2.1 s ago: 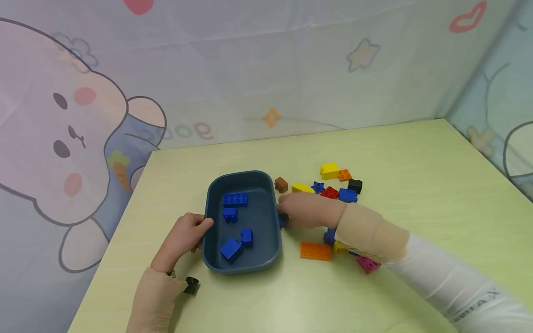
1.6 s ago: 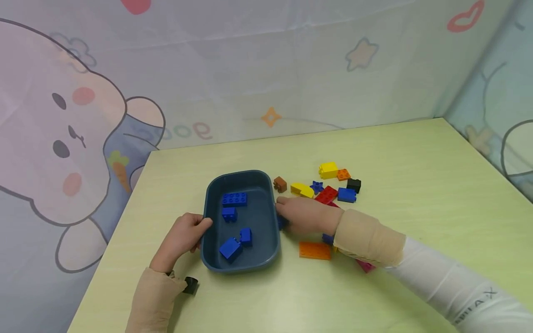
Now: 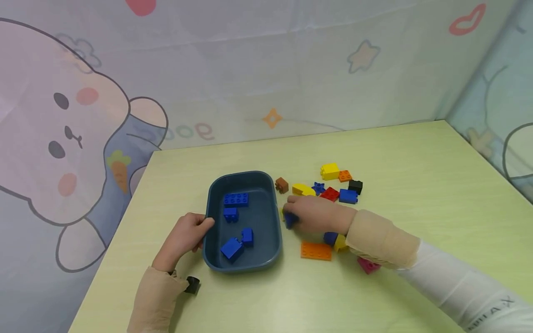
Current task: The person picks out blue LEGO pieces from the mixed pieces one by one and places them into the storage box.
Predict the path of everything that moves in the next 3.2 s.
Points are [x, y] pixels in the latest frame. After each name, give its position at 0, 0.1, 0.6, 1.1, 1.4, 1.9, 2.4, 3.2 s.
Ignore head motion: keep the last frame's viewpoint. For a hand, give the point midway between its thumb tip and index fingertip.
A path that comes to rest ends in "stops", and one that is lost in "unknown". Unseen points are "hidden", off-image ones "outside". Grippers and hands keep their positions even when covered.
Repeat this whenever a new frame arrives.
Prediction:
small blue LEGO brick: [290, 219] [291, 218] [296, 206] [298, 193] [293, 188] [278, 182] [267, 173] [255, 192]
right hand: [295, 217] [295, 217] [299, 205] [301, 193] [297, 190] [282, 183] [273, 177] [263, 189]

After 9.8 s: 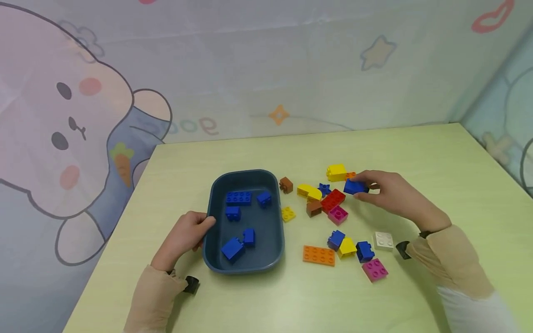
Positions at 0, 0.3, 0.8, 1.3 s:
rectangular blue LEGO brick: [355, 187] [338, 185] [289, 180] [260, 185]
right hand: [353, 188] [338, 186] [295, 182] [267, 187]

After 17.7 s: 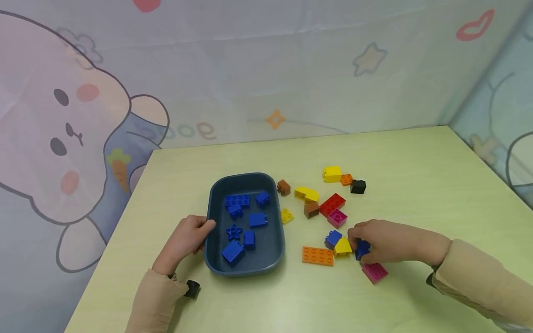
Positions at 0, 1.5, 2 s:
dark blue square LEGO brick: [362, 249] [273, 202] [261, 225]
right hand: [358, 251] [277, 206] [268, 226]

